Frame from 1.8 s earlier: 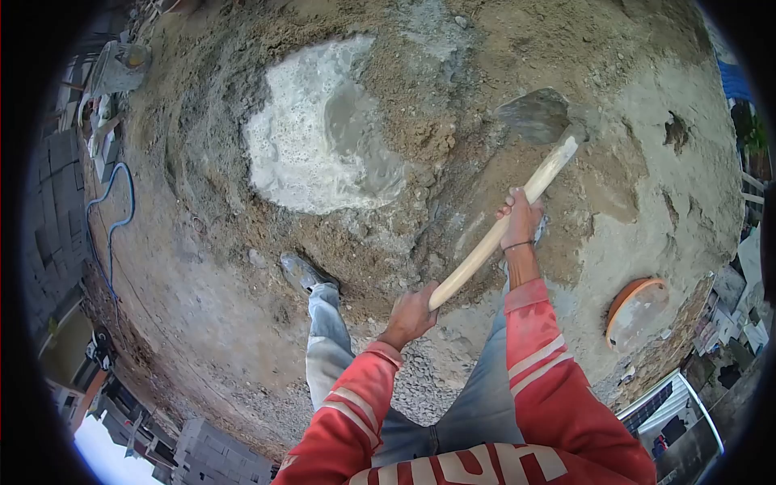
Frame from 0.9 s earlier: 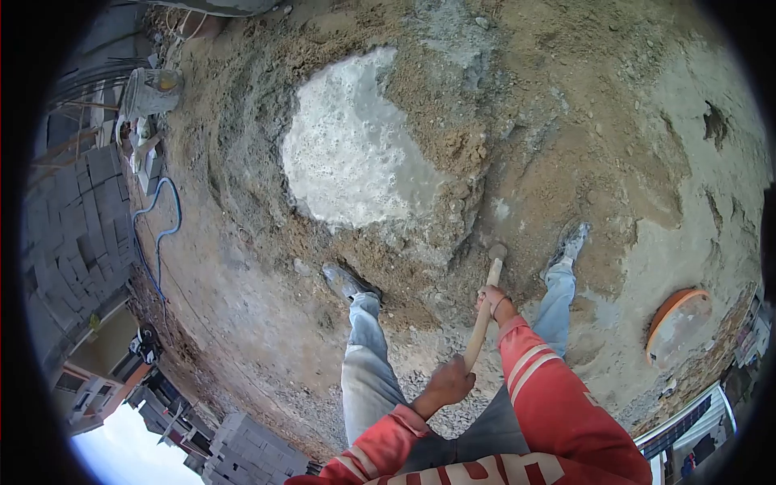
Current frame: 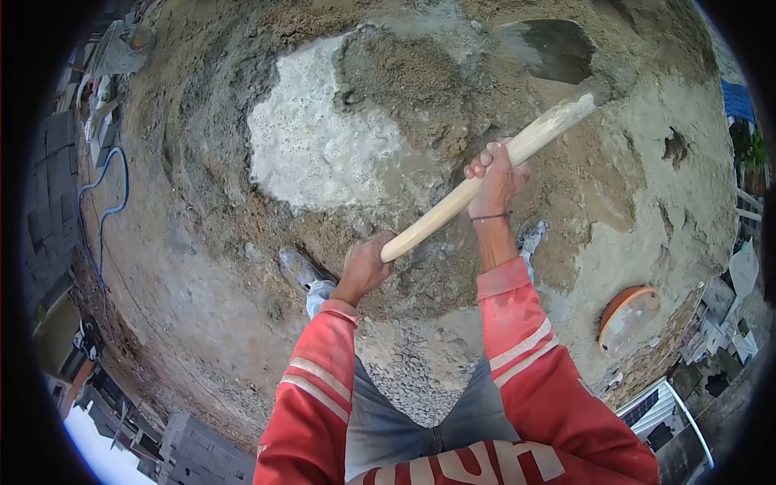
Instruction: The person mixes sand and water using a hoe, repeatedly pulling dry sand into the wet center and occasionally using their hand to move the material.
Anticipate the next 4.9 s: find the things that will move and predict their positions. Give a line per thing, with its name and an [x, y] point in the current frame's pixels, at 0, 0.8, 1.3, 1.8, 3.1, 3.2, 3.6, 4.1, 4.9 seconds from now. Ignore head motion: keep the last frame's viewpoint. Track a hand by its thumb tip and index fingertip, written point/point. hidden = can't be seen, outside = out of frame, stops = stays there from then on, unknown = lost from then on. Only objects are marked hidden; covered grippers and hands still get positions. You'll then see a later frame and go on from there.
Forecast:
wooden-handled hoe: [515, 152] [510, 256] [539, 245] [540, 239] [536, 153] [529, 161] [511, 203] [454, 297] [408, 251]
sand-covered stone: hidden [490, 197] [491, 161] [491, 160] hidden hidden hidden hidden hidden
left hand: [390, 254]/[396, 239] [459, 347]/[453, 331] [503, 166]/[489, 160] [501, 162]/[493, 169] [528, 230]/[516, 220] [527, 239]/[515, 230] [511, 290]/[500, 284] [466, 365]/[453, 363] [290, 306]/[291, 291]
right hand: [493, 139]/[501, 141] [499, 252]/[499, 257] [535, 235]/[539, 237] [533, 235]/[536, 236] [527, 131]/[529, 136] [517, 139]/[520, 144] [499, 185]/[501, 192] [435, 283]/[437, 288] [397, 236]/[396, 244]

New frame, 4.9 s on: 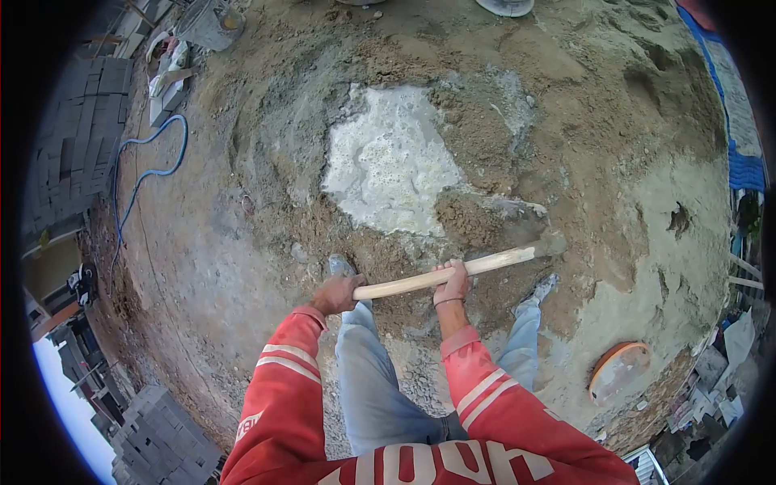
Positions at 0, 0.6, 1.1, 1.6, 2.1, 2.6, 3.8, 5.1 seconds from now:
wooden-handled hoe: [463, 269] [665, 322] [572, 399] [391, 431] [446, 314] [468, 277] [480, 322] [449, 318]
left hand: [358, 295]/[362, 284] [558, 396]/[540, 387] [579, 393]/[584, 384] [364, 418]/[366, 417] [452, 301]/[454, 302] [446, 270]/[448, 272] [475, 315]/[477, 320] [438, 303]/[440, 303]
right hand: [456, 257]/[454, 263] [657, 319]/[658, 323] [631, 420]/[634, 394] [477, 439]/[468, 428] [498, 318]/[496, 303] [554, 232]/[541, 221] [552, 314]/[539, 300] [493, 324]/[495, 304]

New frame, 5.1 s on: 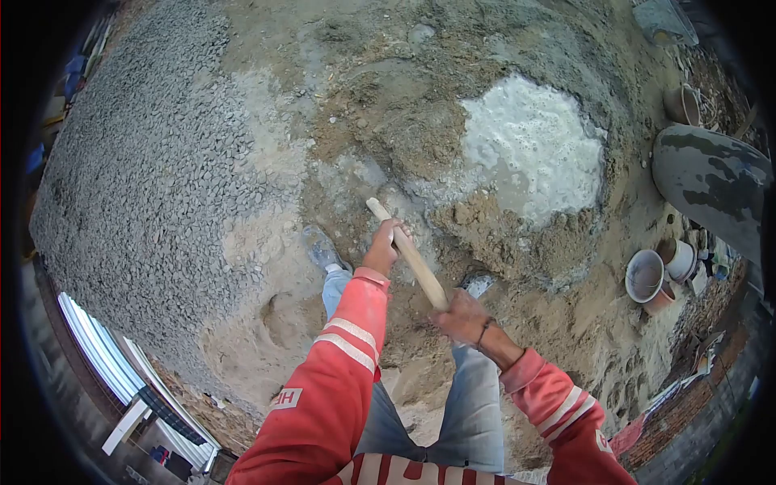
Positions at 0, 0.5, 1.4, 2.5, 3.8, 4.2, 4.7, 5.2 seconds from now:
wooden-handled hoe: [400, 240] [487, 162] [346, 162] [532, 182] [375, 220] [420, 286] [496, 309] [493, 318]
left hand: [403, 216]/[402, 219] [489, 131]/[484, 136] [358, 172]/[345, 166] [515, 142]/[510, 146] [387, 218]/[376, 216] [426, 275]/[423, 279] [468, 265]/[465, 267] [491, 295]/[488, 297]
right hand: [432, 311]/[445, 303] [565, 249]/[570, 231] [344, 239]/[362, 237] [607, 256]/[611, 248] [396, 299]/[409, 284] [441, 353]/[453, 343] [557, 377]/[561, 363] [556, 359]/[559, 346]

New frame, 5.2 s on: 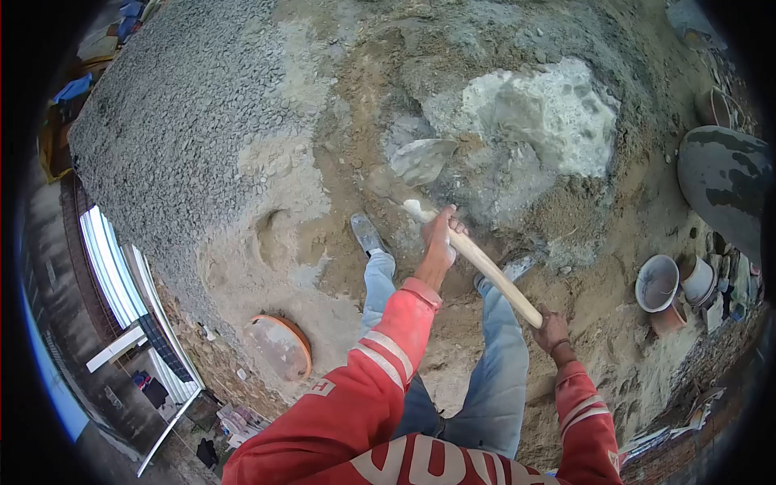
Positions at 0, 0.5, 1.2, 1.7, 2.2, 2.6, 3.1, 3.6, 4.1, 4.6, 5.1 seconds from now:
wooden-handled hoe: [458, 240] [335, 187] [434, 237] [552, 257] [461, 275] [349, 169] [421, 233] [444, 274] [531, 298] [605, 286] [451, 352]
left hand: [452, 203]/[450, 206] [342, 179]/[336, 182] [444, 231]/[441, 233] [537, 217]/[532, 223] [456, 243]/[454, 248] [359, 163]/[358, 168] [432, 237]/[420, 232] [466, 274]/[466, 276] [498, 260]/[495, 269] [591, 265]/[588, 273] [425, 317]/[427, 316]
right hand: [532, 322]/[538, 307] [352, 250]/[361, 236] [442, 304]/[452, 307] [619, 336]/[623, 322] [529, 364]/[536, 348] [375, 229]/[382, 215] [439, 300]/[451, 286] [455, 333]/[471, 324] [612, 360]/[615, 343] [678, 303]/[677, 292] [526, 397]/[528, 382]

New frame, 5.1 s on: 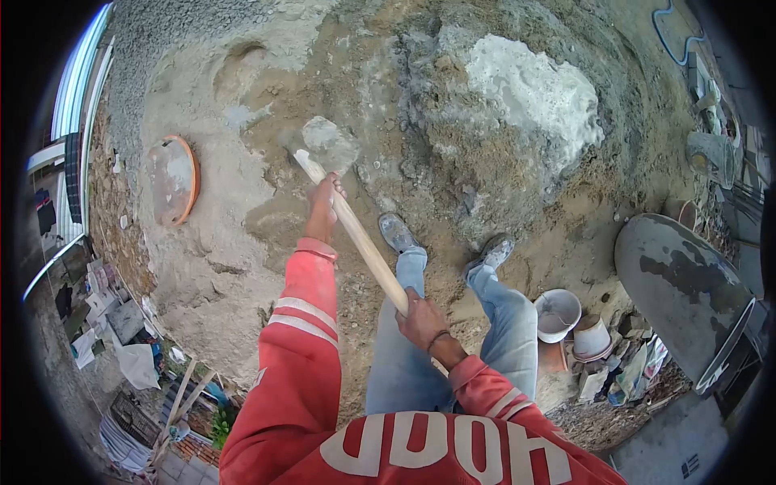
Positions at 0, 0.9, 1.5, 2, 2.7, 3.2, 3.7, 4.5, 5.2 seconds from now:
wooden-handled hoe: [342, 212] [523, 223] [595, 223] [393, 169] [474, 212] [599, 204] [609, 207] [305, 116] [419, 238]
left hand: [334, 169]/[336, 170] [505, 204]/[505, 208] [591, 199]/[589, 207] [401, 161]/[400, 165] [483, 206]/[482, 209] [567, 177]/[565, 184] [609, 182]/[607, 186] [316, 108]/[319, 113] [427, 247]/[420, 250]
right hand: [401, 310]/[409, 294] [594, 254]/[589, 241] [668, 247]/[666, 235] [448, 237]/[448, 221] [509, 262]/[518, 252] [666, 249]/[663, 230] [659, 247]/[660, 237] [339, 147]/[339, 132] [449, 297]/[453, 282]

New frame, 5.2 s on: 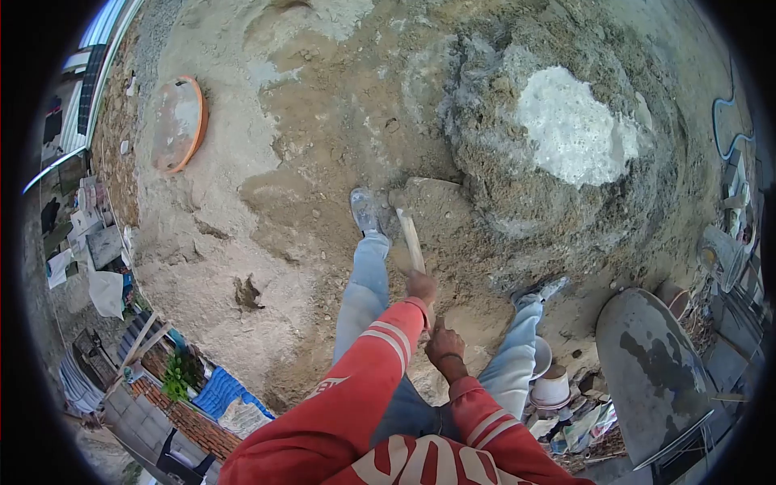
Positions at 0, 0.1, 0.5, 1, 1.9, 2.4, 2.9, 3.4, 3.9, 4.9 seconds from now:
wooden-handled hoe: [418, 264] [430, 273] [480, 291] [633, 222] [403, 163] [440, 160] [462, 229] [487, 230] [483, 267] [379, 234]
left hand: [423, 273]/[415, 273] [433, 286]/[427, 285] [477, 268]/[475, 269] [642, 191]/[638, 191] [413, 142]/[407, 145] [447, 164]/[440, 168] [476, 236]/[468, 237] [492, 212]/[491, 218] [485, 232]/[482, 242] [391, 225]/[388, 230]
right hand: [433, 336]/[441, 322] [438, 350]/[447, 339] [503, 356]/[511, 342] [640, 314]/[643, 301] [431, 272]/[443, 257] [439, 243]/[455, 231] [479, 315]/[492, 298] [532, 324]/[538, 310] [541, 353]/[543, 342] [404, 311]/[414, 293]

